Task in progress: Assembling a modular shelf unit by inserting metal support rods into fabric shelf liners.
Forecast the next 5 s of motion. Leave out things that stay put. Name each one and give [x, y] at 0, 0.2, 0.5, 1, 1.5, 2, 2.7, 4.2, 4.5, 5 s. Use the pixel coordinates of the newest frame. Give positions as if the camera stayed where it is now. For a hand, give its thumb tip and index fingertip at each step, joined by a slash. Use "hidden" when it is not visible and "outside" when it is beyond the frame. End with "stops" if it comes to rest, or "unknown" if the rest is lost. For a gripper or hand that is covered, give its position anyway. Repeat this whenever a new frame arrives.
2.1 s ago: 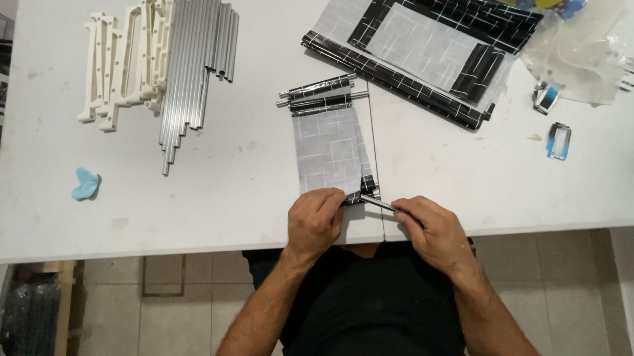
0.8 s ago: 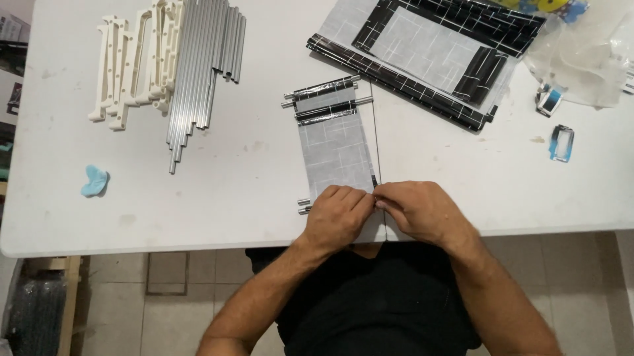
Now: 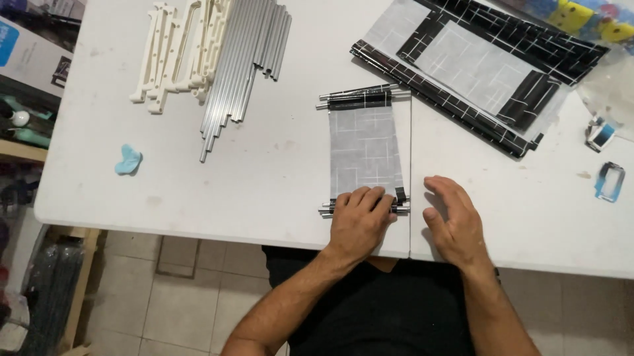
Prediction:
short metal rod: hidden hidden hidden [245, 59] [526, 210] [531, 211] [492, 203] [438, 179] [433, 170] [434, 180]
short metal rod: hidden hidden hidden hidden [515, 205] [522, 201] [478, 194] [456, 183] [461, 174] [470, 187]
small gray fabric liner with black ends: [468, 67] [468, 67] [468, 67] [468, 67] [468, 67] [466, 68] [405, 155] [371, 196] [386, 216] [379, 222]
left hand: [396, 213]/[390, 198] [372, 169]/[368, 150] [280, 53]/[266, 37] [273, 58]/[275, 66] [484, 213]/[470, 213] [513, 113]/[508, 109] [386, 193]/[388, 192] [376, 142]/[383, 143] [384, 152]/[392, 151] [393, 179]/[399, 164]
right hand: [425, 209]/[428, 183] [426, 208]/[429, 184] [421, 207]/[425, 182] [421, 206]/[424, 183] [501, 201]/[480, 187] [529, 204]/[499, 204] [475, 196]/[460, 196] [440, 185]/[443, 178] [441, 171]/[438, 173] [449, 182]/[444, 180]

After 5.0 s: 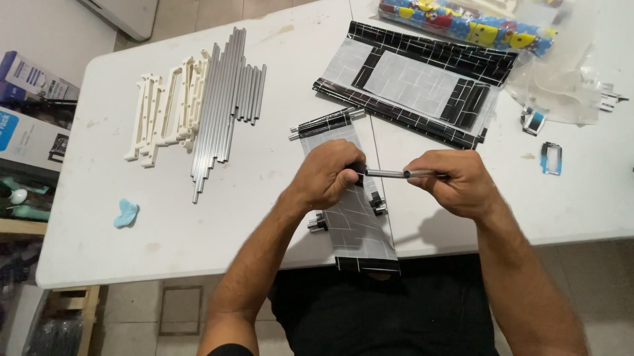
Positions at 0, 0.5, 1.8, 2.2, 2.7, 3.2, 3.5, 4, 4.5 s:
short metal rod: [394, 174] [398, 173] [400, 170] [403, 167] [414, 156] [347, 157] [329, 129] stops
short metal rod: [424, 174] [428, 173] [429, 172] [416, 183] [524, 132] [400, 155] [426, 170] [398, 210] [371, 225]
small gray fabric liner with black ends: [357, 220] [348, 228] [359, 222] [357, 217] [352, 211] [354, 215] [334, 183] [325, 171] [327, 169]
left hand: [358, 177]/[365, 167] [357, 176]/[368, 167] [362, 174]/[367, 161] [376, 171]/[371, 160] [370, 164]/[354, 164] [385, 157]/[374, 158] [360, 132]/[358, 114] [331, 223]/[334, 215] [333, 214]/[335, 204]
right hand: [407, 173]/[402, 172] [410, 172]/[405, 172] [414, 168]/[410, 166] [414, 168]/[415, 168] [497, 134]/[471, 135] [387, 159]/[378, 139] [416, 174]/[414, 162] [402, 222]/[400, 210] [377, 238]/[373, 225]

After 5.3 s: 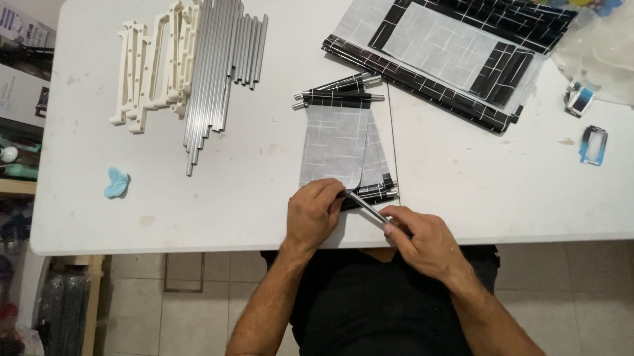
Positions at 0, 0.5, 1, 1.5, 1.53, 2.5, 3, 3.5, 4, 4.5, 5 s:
short metal rod: [375, 213] [382, 202] [382, 199] [386, 213] [383, 215] [375, 222] [377, 205] [346, 205] hidden hidden hidden
small gray fabric liner with black ends: [333, 146] [334, 147] [335, 146] [334, 147] [334, 147] [334, 148] [335, 149] [342, 152] [340, 136] [338, 152] [338, 152]
left hand: [342, 193]/[344, 188] [357, 197]/[353, 189] [361, 197]/[355, 187] [336, 199]/[338, 186] [336, 198]/[339, 187] [336, 197]/[340, 192] [348, 207]/[351, 193] [379, 200]/[375, 191] [391, 175]/[375, 143] [438, 226]/[438, 212] [441, 247]/[444, 237]
right hand: [386, 227]/[381, 214] [399, 212]/[390, 201] [404, 205]/[394, 202] [396, 230]/[386, 206] [394, 232]/[384, 208] [387, 237]/[374, 216] [389, 210]/[386, 202] [376, 179]/[367, 153] [461, 185]/[462, 163] [605, 207]/[611, 209] outside

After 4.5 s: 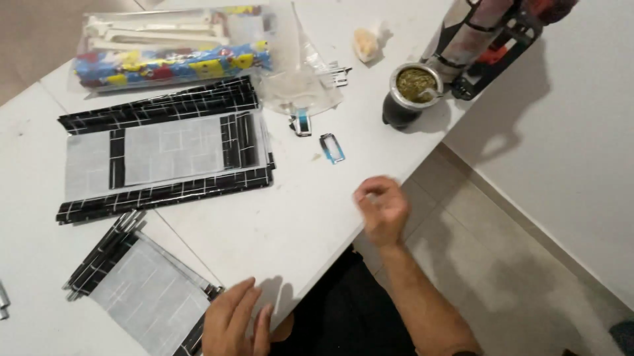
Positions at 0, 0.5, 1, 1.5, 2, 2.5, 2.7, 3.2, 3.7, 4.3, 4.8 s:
mate cup with metal straw: [411, 94] [406, 103] [360, 164] stops
steel thermos with stickers: [475, 35] [475, 35] [475, 35] [490, 20] [489, 132] [479, 140] [480, 140] [483, 139] [482, 139] [475, 149] [476, 107]
left hand: [267, 302]/[258, 290] [294, 303]/[289, 293] [292, 301]/[291, 293] [294, 303]/[291, 296] stops
right hand: [358, 191]/[362, 189] [385, 123]/[417, 82] [384, 190]/[394, 132] [548, 13]/[523, 39] [503, 86]/[559, 109] [487, 96]/[552, 116] [486, 97]/[550, 115] [494, 95]/[558, 112] [493, 93]/[559, 112] [489, 106]/[541, 124] [557, 45]/[561, 102]

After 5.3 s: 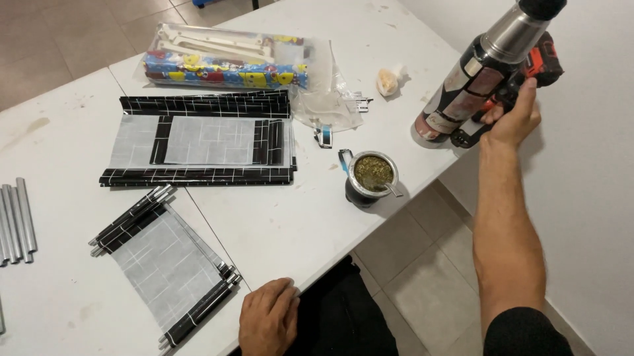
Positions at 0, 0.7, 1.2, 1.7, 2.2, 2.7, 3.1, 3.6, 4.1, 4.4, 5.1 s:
mate cup with metal straw: [371, 178] [369, 176] [333, 251] [227, 348] outside outside outside [244, 349] [395, 156] [406, 142] [405, 143]
steel thermos with stickers: [477, 77] [420, 129] stops
left hand: [296, 297]/[295, 289] [297, 293]/[296, 287] [298, 296]/[296, 287] [302, 302]/[295, 285] [304, 305]/[297, 283] [309, 306]/[301, 280] [304, 306]/[296, 277] [304, 305]/[301, 284] [302, 306]/[296, 298] [304, 302]/[298, 295] [297, 319]/[296, 301]
right hand: [532, 82]/[507, 94] [362, 202]/[387, 138] [319, 306]/[361, 191] [254, 338]/[261, 268] outside/[258, 284] outside/[256, 321] outside/[238, 335] outside/[275, 261] [379, 160]/[409, 138] [398, 144]/[413, 128] [302, 249]/[302, 232]

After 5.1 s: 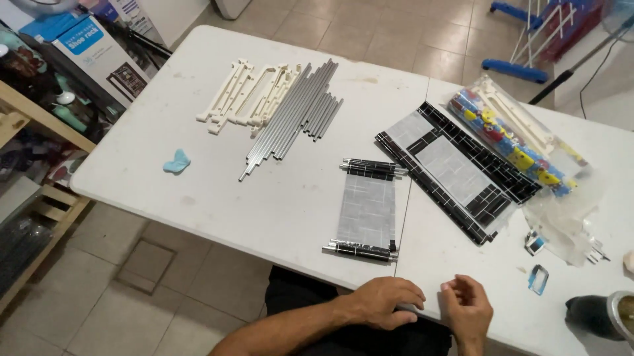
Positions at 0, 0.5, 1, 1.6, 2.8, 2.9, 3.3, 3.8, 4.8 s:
small gray fabric liner with black ends: [454, 174] [454, 174] [454, 174] [454, 174] [394, 180] [373, 195] [385, 180] [368, 215] [370, 231]
pair of short metal rods: [330, 119] [330, 119] [341, 134] [423, 213] [436, 225] [434, 226] [439, 225] [432, 221] [411, 197]
left hand: [414, 318]/[422, 309] [338, 144]/[337, 133] [332, 148]/[326, 149] [405, 223]/[406, 224] [356, 162]/[357, 157] [338, 170]/[340, 173] [350, 154]/[360, 159] [359, 189]/[366, 193] [390, 199]/[386, 188]
right hand: [446, 287]/[455, 277] [437, 277]/[441, 279] [438, 276]/[441, 279] [409, 222]/[404, 206] [433, 223]/[423, 220] [431, 222]/[422, 219] [433, 222]/[425, 221] [431, 223]/[424, 218] [414, 200]/[414, 198]

